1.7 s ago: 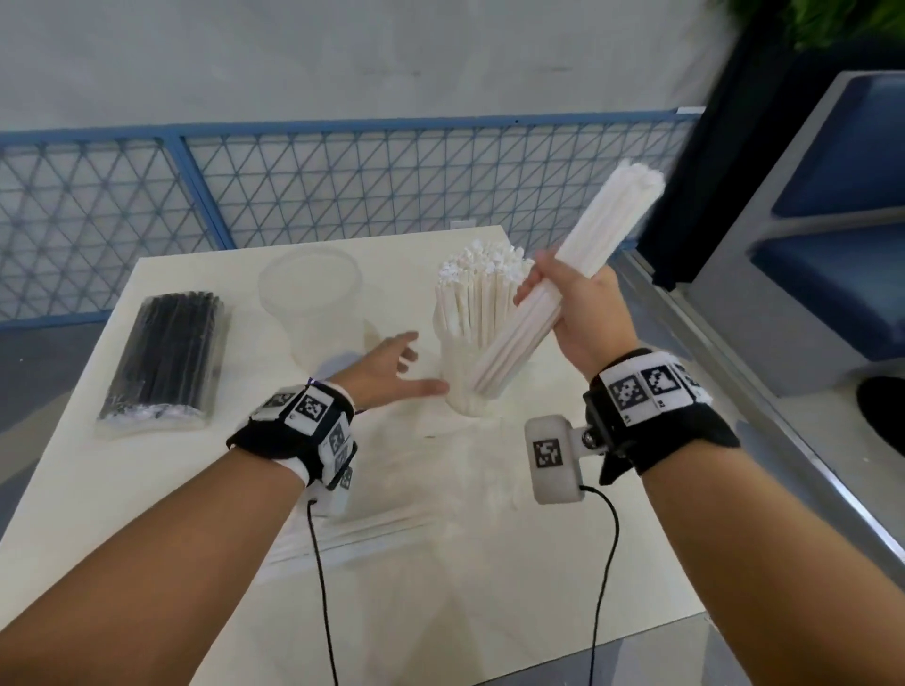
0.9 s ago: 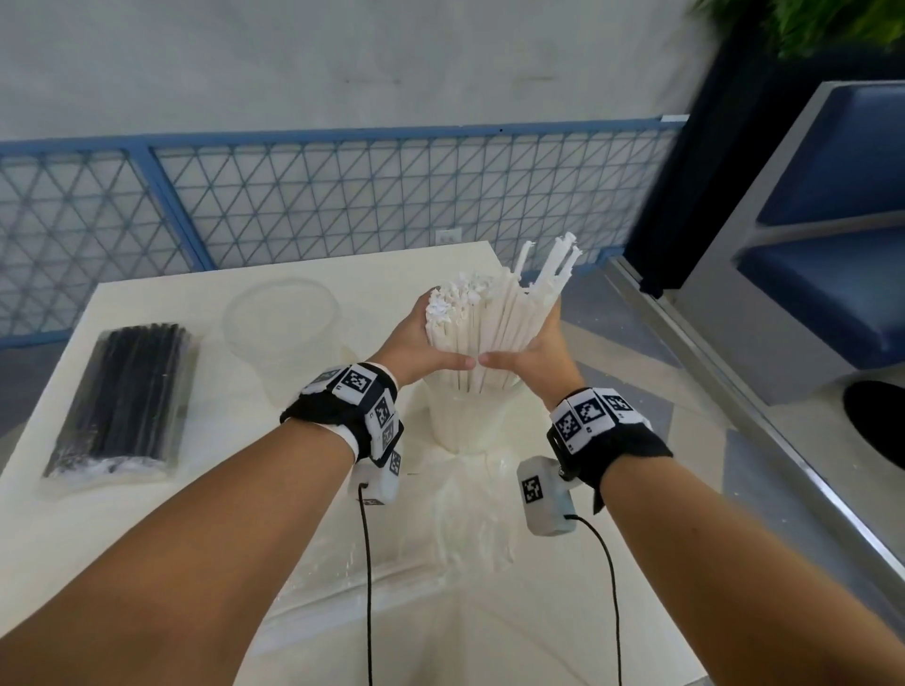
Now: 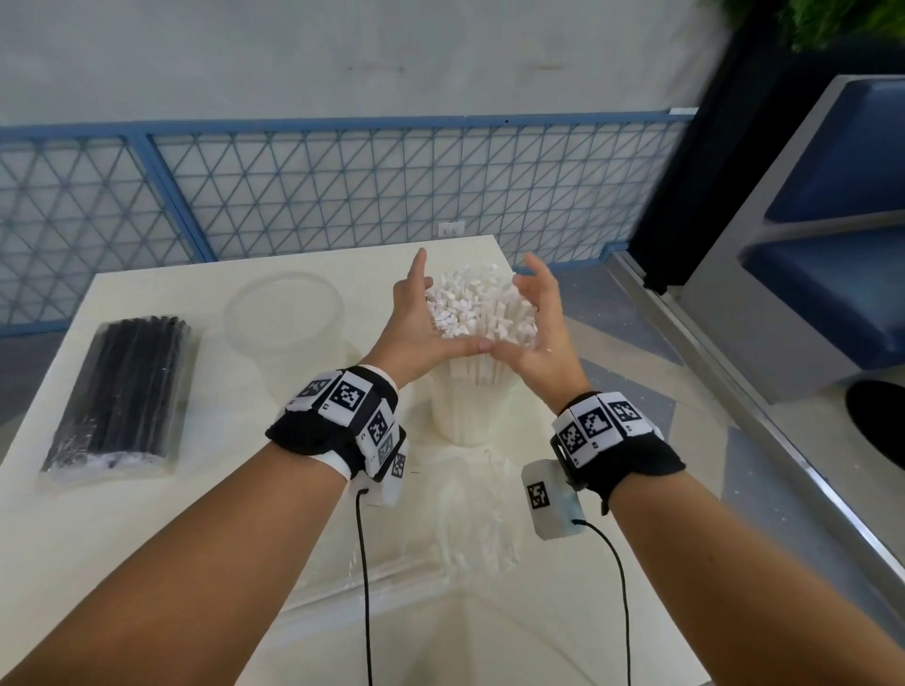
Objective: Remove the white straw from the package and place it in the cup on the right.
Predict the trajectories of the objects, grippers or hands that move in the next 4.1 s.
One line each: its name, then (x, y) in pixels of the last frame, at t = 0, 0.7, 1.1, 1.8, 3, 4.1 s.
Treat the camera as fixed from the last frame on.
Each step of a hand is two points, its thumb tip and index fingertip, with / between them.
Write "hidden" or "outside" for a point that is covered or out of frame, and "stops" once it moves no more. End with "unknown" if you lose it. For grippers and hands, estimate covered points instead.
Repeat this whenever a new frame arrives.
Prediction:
bundle of white wrapped straws: (365, 588) (365, 588) (365, 588) (377, 545) (482, 456) (598, 301)
clear plastic bag: (410, 545) (410, 545) (381, 544) (387, 519) (407, 505) (413, 563)
left hand: (489, 339)/(420, 251) (393, 487)/(381, 444) (384, 512)/(382, 510) (415, 472)/(411, 474) (427, 520)/(426, 485) (443, 356)/(424, 327)
right hand: (485, 336)/(520, 261) (445, 416)/(439, 416) (477, 503)/(460, 510) (421, 542)/(421, 483) (454, 413)/(456, 409) (581, 238)/(583, 254)

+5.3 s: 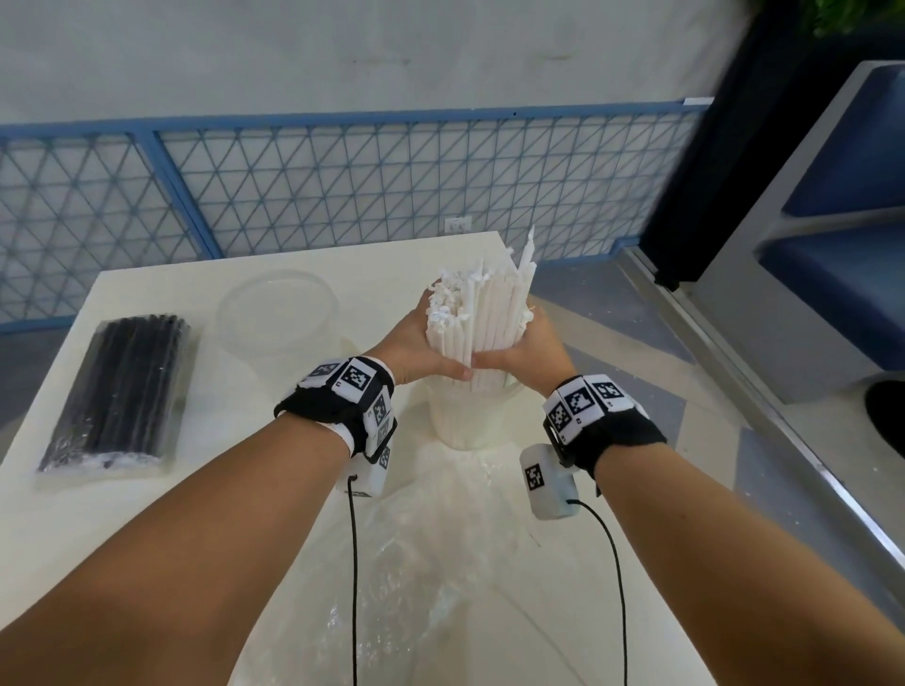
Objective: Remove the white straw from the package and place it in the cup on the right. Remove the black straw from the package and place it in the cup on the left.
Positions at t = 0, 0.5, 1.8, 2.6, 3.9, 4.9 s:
package of black straws: (119, 393) (119, 393) (119, 393) (119, 393) (173, 500) (250, 550)
left hand: (471, 376)/(446, 285) (478, 356)/(445, 264) (426, 384)/(408, 326) (42, 423)/(45, 433) (227, 507)/(232, 449) (282, 523)/(237, 432)
right hand: (456, 362)/(489, 303) (468, 348)/(502, 279) (430, 351)/(437, 298) (146, 442)/(183, 401) (223, 481)/(221, 424) (291, 408)/(288, 423)

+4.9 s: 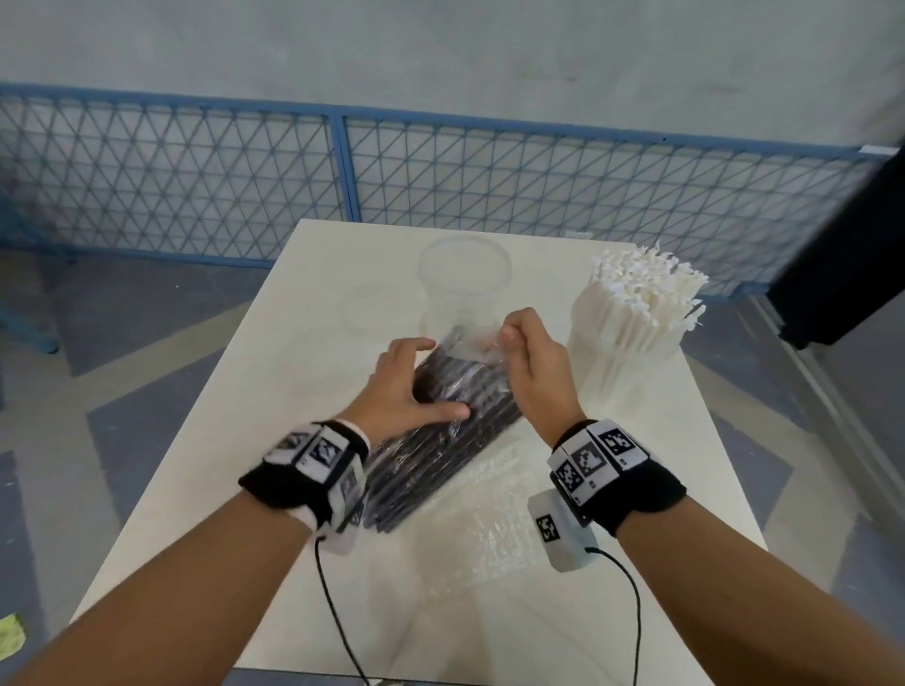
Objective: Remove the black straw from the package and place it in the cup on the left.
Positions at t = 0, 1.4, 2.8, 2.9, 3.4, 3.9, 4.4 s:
package of black straws: (436, 431) (385, 389) (393, 411) (395, 411) (396, 429) (398, 411) (406, 408)
left hand: (477, 412)/(438, 343) (393, 403)/(407, 334) (405, 414)/(413, 382) (408, 407)/(414, 379) (421, 399)/(423, 387) (410, 427)/(416, 381) (411, 414)/(420, 353)
right hand: (508, 323)/(500, 336) (483, 295)/(470, 273) (450, 376)/(449, 359) (461, 373)/(452, 358) (427, 368)/(438, 342) (457, 368)/(460, 353) (497, 348)/(494, 357)

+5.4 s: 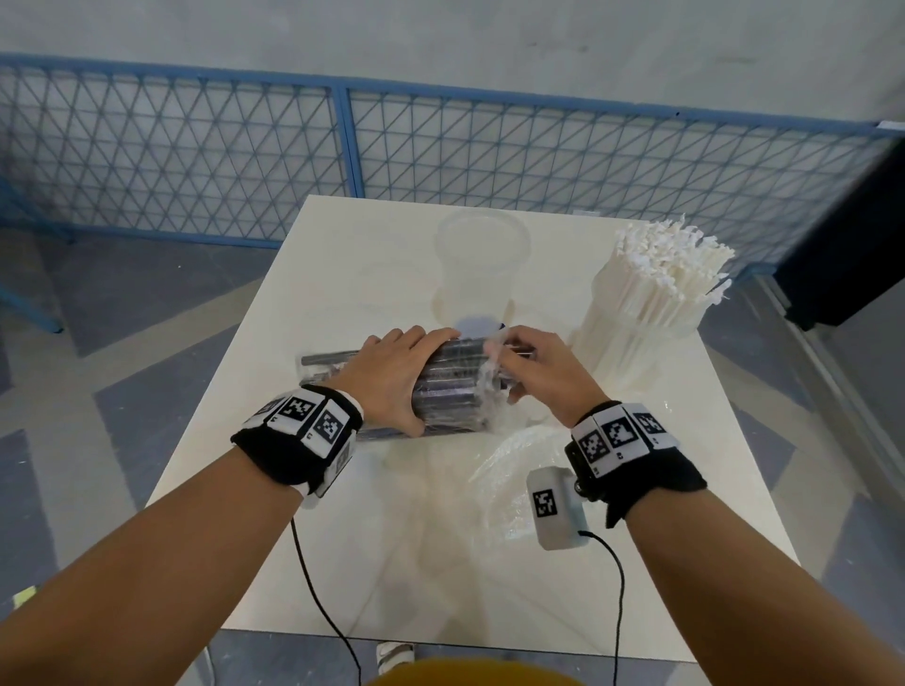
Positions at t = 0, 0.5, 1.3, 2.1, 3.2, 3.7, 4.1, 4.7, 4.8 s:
package of black straws: (410, 388) (430, 390) (384, 402) (390, 402) (404, 401) (414, 397) (386, 394) (382, 397) (374, 398)
bundle of black straws: (506, 359) (537, 360) (518, 369) (516, 389) (541, 414) (537, 406) (548, 405) (619, 381) (633, 380)
left hand: (427, 429)/(452, 333) (407, 427)/(428, 340) (443, 432)/(449, 360) (443, 433)/(461, 364) (453, 433)/(470, 376) (463, 423)/(476, 365) (438, 414)/(452, 361) (447, 404)/(446, 356) (442, 401)/(435, 353)
right hand: (487, 348)/(486, 355) (536, 335)/(534, 340) (531, 354)/(531, 360) (520, 416)/(515, 379) (578, 439)/(565, 415) (568, 444)/(549, 405) (587, 429)/(561, 401) (622, 393)/(602, 369) (634, 389)/(615, 368)

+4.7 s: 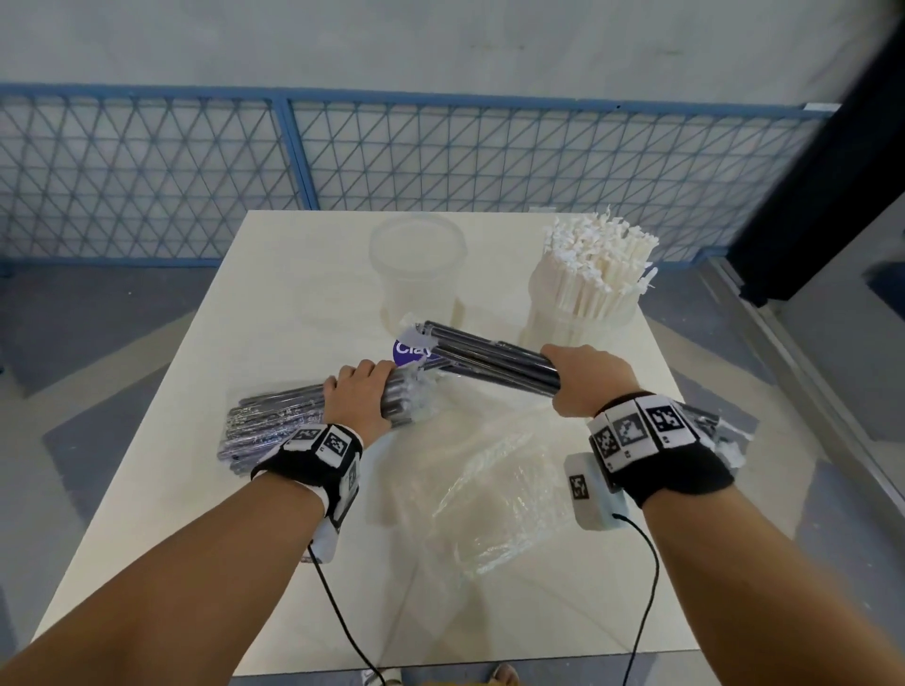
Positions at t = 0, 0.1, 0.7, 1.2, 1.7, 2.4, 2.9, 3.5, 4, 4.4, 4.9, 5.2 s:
package of black straws: (318, 417) (310, 419) (355, 417) (355, 417) (355, 417) (355, 417) (355, 417) (355, 417) (340, 422) (327, 419) (332, 423) (334, 413)
bundle of black straws: (559, 378) (571, 376) (485, 369) (444, 357) (470, 310) (466, 225) (425, 211) (398, 278) stops
clear plastic cup: (419, 276) (419, 276) (419, 276) (419, 276) (419, 276) (382, 307) (383, 299) (398, 318) stops
left hand: (393, 417)/(389, 367) (388, 414)/(378, 365) (328, 275)/(340, 272) (357, 269)/(371, 271) (395, 254)/(382, 275) (351, 308)/(334, 309) (360, 294)/(342, 298) (374, 286)/(358, 291) (354, 464)/(361, 372) (345, 438)/(359, 394) (351, 416)/(369, 360) (364, 378)/(366, 358)
right hand: (561, 390)/(542, 367) (572, 385)/(553, 366) (505, 405)/(487, 369) (454, 400)/(439, 361) (439, 334)/(441, 327) (437, 211)/(450, 210) (384, 254)/(403, 226) (404, 256)/(412, 228) (444, 389)/(448, 398) (425, 397)/(420, 395) (387, 404)/(394, 373) (415, 375)/(420, 377)

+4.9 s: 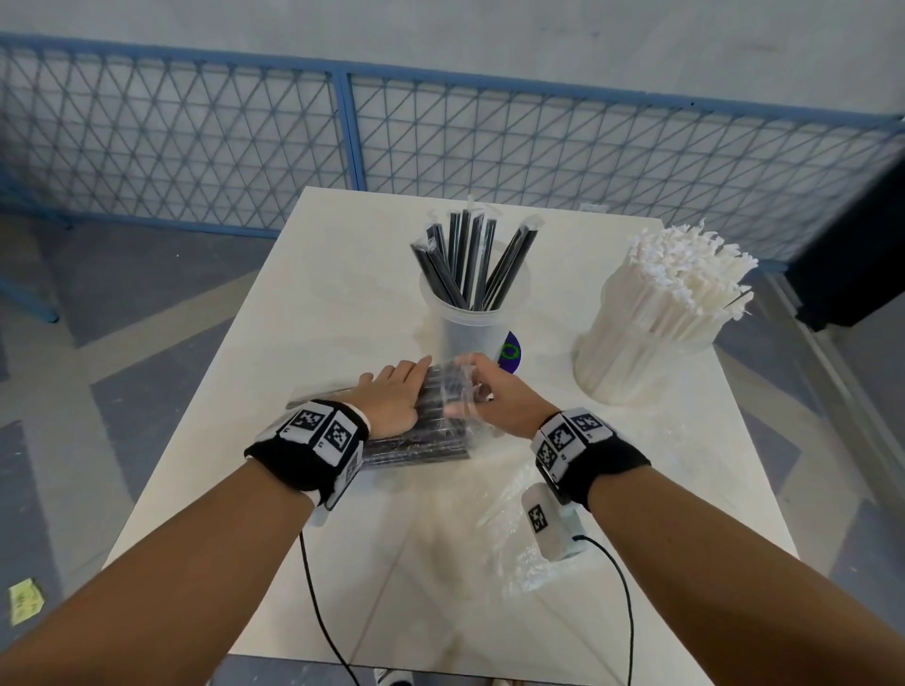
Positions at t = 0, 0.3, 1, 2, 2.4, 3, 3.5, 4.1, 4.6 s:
package of black straws: (393, 421) (399, 414) (385, 408) (394, 412) (359, 432) (387, 426) stops
bundle of black straws: (472, 272) (472, 272) (472, 272) (472, 272) (472, 272) (472, 272) (472, 272) (460, 270) (454, 264)
bundle of black straws: hidden (451, 373) (474, 363) (508, 337) (568, 314) (545, 295) (578, 209) (513, 252) (473, 250)
left hand: (406, 413)/(426, 356) (424, 376)/(426, 355) (384, 366)/(388, 373) (461, 403)/(450, 356) (437, 438)/(435, 387) (441, 309)/(462, 319) (424, 270)/(414, 257) (455, 285)/(440, 253) (440, 283)/(446, 232)
right hand: (445, 405)/(452, 373) (474, 378)/(480, 381) (502, 345)/(504, 345) (477, 340)/(485, 319) (546, 287)/(552, 295) (523, 264)/(542, 265) (547, 186)/(572, 190) (466, 268)/(533, 225) (452, 262)/(478, 202)

